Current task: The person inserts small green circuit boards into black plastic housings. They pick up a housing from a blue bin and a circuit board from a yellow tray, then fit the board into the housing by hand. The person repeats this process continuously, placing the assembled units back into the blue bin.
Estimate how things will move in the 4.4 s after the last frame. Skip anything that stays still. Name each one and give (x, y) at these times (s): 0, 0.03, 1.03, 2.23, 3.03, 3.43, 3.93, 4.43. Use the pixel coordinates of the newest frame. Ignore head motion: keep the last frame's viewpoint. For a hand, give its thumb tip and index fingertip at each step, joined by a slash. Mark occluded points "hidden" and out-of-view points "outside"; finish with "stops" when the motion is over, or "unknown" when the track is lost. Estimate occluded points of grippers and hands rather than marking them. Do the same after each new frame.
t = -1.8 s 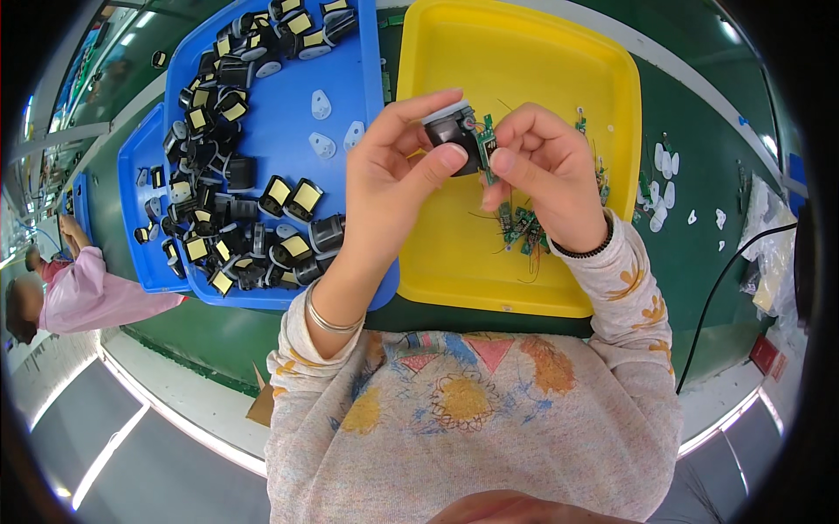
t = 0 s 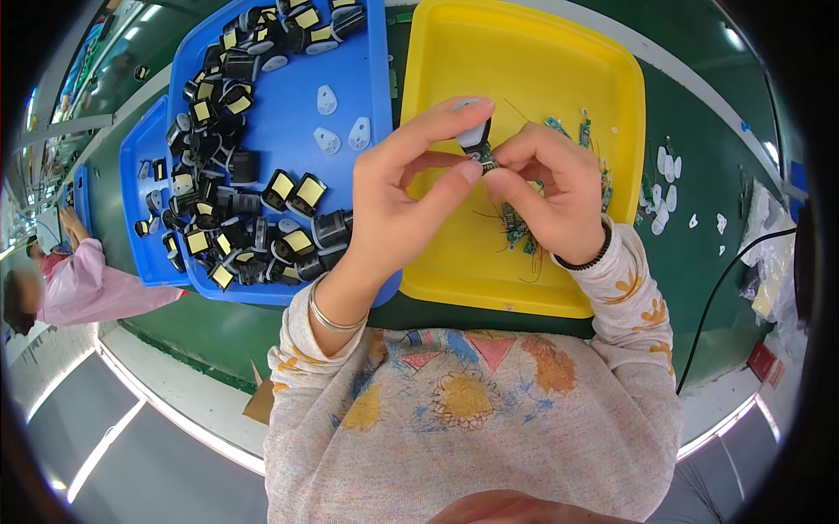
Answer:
black plastic housing with grey cap: (475, 136) (474, 136) outside hidden hidden hidden hidden hidden
small green circuit board: (486, 159) (486, 159) outside hidden hidden hidden hidden hidden
black plastic housing with grey cap: hidden hidden hidden (335, 92) (491, 131) (496, 136) (469, 124) (468, 124)
small green circuit board: hidden hidden hidden (550, 113) (534, 152) (511, 143) (502, 150) (493, 160)
left hand: (469, 171)/(478, 112) (469, 171)/(478, 112) (291, 108)/(258, 103) (327, 81)/(327, 81) (485, 172)/(482, 137) (486, 170)/(490, 143) (468, 164)/(458, 136) (469, 161)/(459, 135)
right hand: (491, 178)/(500, 167) (491, 178)/(499, 168) outside (557, 125)/(567, 115) (540, 164)/(517, 142) (527, 150)/(518, 123) (520, 162)/(516, 145) (520, 174)/(511, 154)

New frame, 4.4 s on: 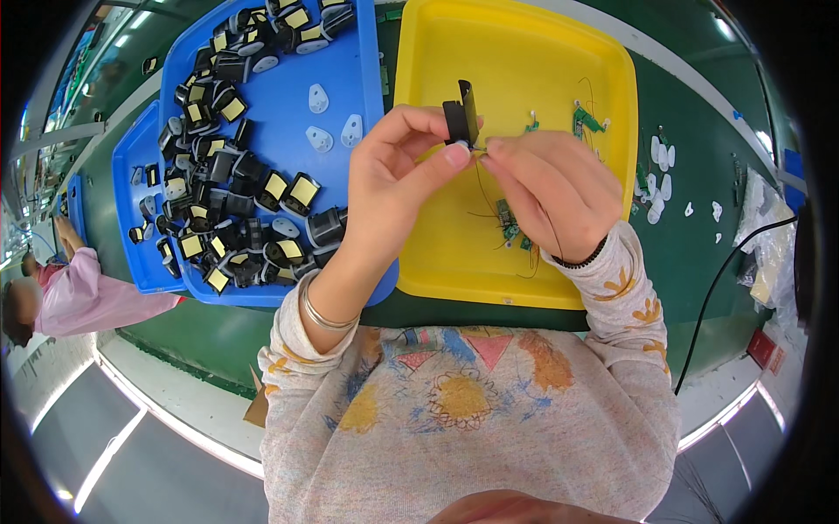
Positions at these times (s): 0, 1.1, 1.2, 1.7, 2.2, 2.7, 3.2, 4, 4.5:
black plastic housing with grey cap: (461, 117) (448, 126) (440, 132) (456, 147) (453, 153) (462, 166) (466, 135) (454, 141) (454, 160)
small green circuit board: (488, 152) (486, 139) (482, 146) (487, 152) (477, 159) (480, 175) (475, 160) (470, 170) (481, 191)
left hand: (464, 154)/(453, 128) (456, 148)/(437, 106) (446, 139)/(434, 105) (432, 119)/(455, 112) (435, 138)/(449, 113) (450, 158)/(464, 125) (469, 170)/(466, 111) (484, 189)/(470, 104) (483, 203)/(475, 131)
right hand: (515, 166)/(506, 145) (495, 159)/(490, 137) (493, 161)/(489, 141) (496, 159)/(495, 149) (487, 170)/(474, 166) (487, 184)/(476, 183) (489, 174)/(499, 168) (482, 184)/(490, 176) (479, 194)/(485, 185)

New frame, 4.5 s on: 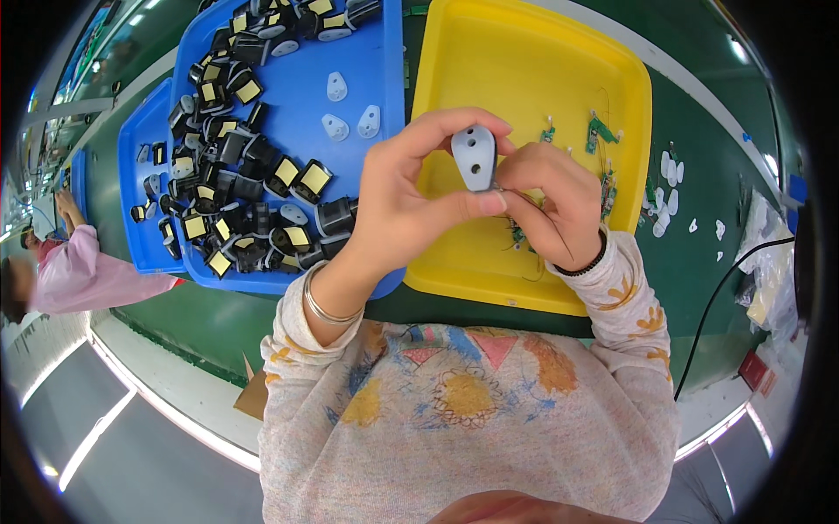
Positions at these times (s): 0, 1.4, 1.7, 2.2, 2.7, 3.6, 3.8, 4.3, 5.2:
black plastic housing with grey cap: hidden (430, 101) (442, 111) (481, 111) (482, 116) (489, 122) (471, 120) (455, 121) (471, 135)
small green circuit board: hidden (526, 162) (513, 147) (509, 124) (536, 170) (521, 169) (481, 166) (484, 156) (495, 160)
left hand: (500, 202)/(498, 130) (445, 127)/(429, 104) (456, 139)/(440, 123) (478, 155)/(473, 124) (485, 172)/(472, 136) (474, 161)/(474, 139) (458, 150)/(458, 135) (468, 151)/(441, 113) (477, 166)/(460, 109)
right hand: (496, 193)/(503, 185) (525, 145)/(530, 134) (507, 154)/(516, 135) (512, 138)/(511, 113) (511, 155)/(520, 143) (500, 168)/(509, 158) (482, 178)/(491, 160) (494, 171)/(493, 152) (505, 170)/(500, 157)

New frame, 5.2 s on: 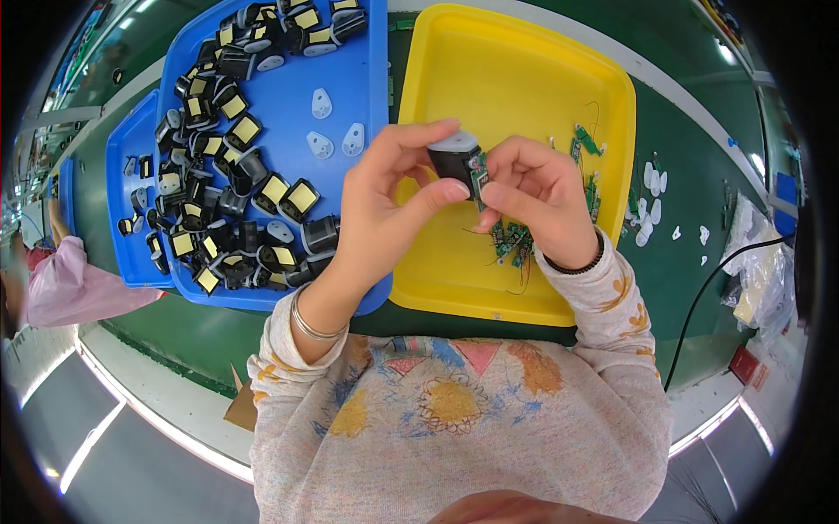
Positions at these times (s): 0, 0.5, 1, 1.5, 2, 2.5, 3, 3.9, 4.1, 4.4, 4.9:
black plastic housing with grey cap: (455, 162) (457, 162) (455, 168) (274, 143) outside outside outside outside outside outside hidden
small green circuit board: (478, 181) (466, 189) (474, 192) (421, 110) outside hidden hidden hidden hidden hidden hidden
black plastic housing with grey cap: hidden hidden hidden hidden hidden (408, 132) (429, 121) (448, 130) (447, 131) (440, 128) (426, 122)
small green circuit board: hidden hidden hidden hidden hidden hidden (545, 106) (494, 158) (494, 162) (491, 158) (486, 160)
left hand: (461, 187)/(444, 129) (464, 198)/(456, 129) (457, 200)/(454, 136) (403, 121)/(367, 79) (270, 124)/(250, 114) (419, 146)/(398, 134) (420, 138)/(419, 133) (438, 168)/(439, 141) (438, 168)/(435, 141) (439, 169)/(429, 142) (432, 168)/(420, 142)
right hand: (488, 192)/(483, 178) (484, 199)/(491, 196) (480, 209)/(490, 202) (440, 119)/(444, 110) outside (595, 143)/(610, 139) (546, 108)/(566, 107) (485, 164)/(502, 148) (487, 169)/(505, 153) (485, 162)/(502, 152) (482, 163)/(495, 155)

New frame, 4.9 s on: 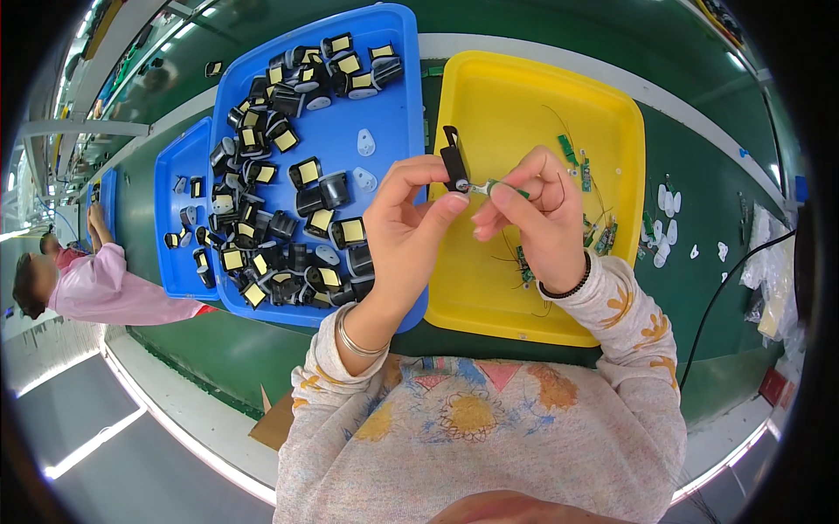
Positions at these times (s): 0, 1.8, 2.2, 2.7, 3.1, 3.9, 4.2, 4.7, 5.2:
black plastic housing with grey cap: (455, 160) (454, 189) (472, 178) (476, 177) (470, 172) (476, 191) stops
small green circuit board: (505, 191) (488, 202) (494, 195) (485, 207) (485, 194) (494, 198) (493, 202) (489, 197) (480, 211)
left hand: (461, 199)/(450, 177) (473, 202)/(468, 187) (483, 209)/(471, 179) (466, 207)/(462, 187) (467, 201)/(460, 176) (472, 207)/(452, 167) (474, 206)/(452, 164) (481, 214)/(464, 166) (475, 216)/(464, 162)
right hand: (501, 193)/(513, 187) (491, 210)/(493, 199) (497, 205)/(498, 194) (488, 217)/(489, 201) (490, 209)/(488, 192) (500, 205)/(499, 191) (499, 209)/(498, 196) (495, 217)/(501, 213) unknown

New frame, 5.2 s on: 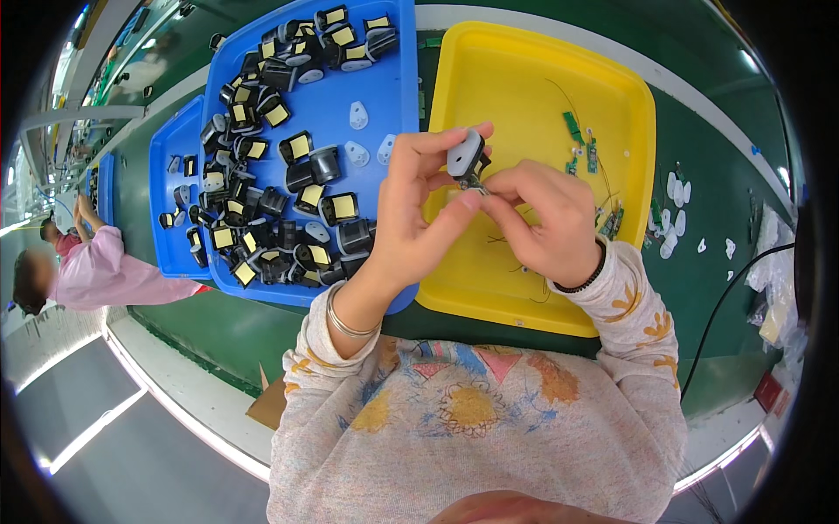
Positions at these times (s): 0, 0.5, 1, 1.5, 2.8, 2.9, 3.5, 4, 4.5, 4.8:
black plastic housing with grey cap: (468, 159) (465, 157) (448, 176) outside outside outside hidden hidden hidden hidden
small green circuit board: (476, 187) (481, 187) (482, 62) outside hidden hidden hidden hidden hidden hidden
black plastic housing with grey cap: hidden hidden hidden hidden (453, 133) (449, 129) (446, 141) (451, 138) (460, 156) (463, 160)
small green circuit board: hidden hidden hidden hidden (535, 114) (524, 112) (501, 185) (502, 181) (485, 195) (468, 193)
left hand: (471, 193)/(460, 134) (470, 194)/(456, 136) (480, 211)/(445, 157) (323, 129)/(298, 122) (444, 153)/(441, 139) (442, 152)/(441, 140) (460, 188)/(441, 156) (459, 182)/(445, 153) (448, 186)/(448, 163) (447, 191)/(449, 169)

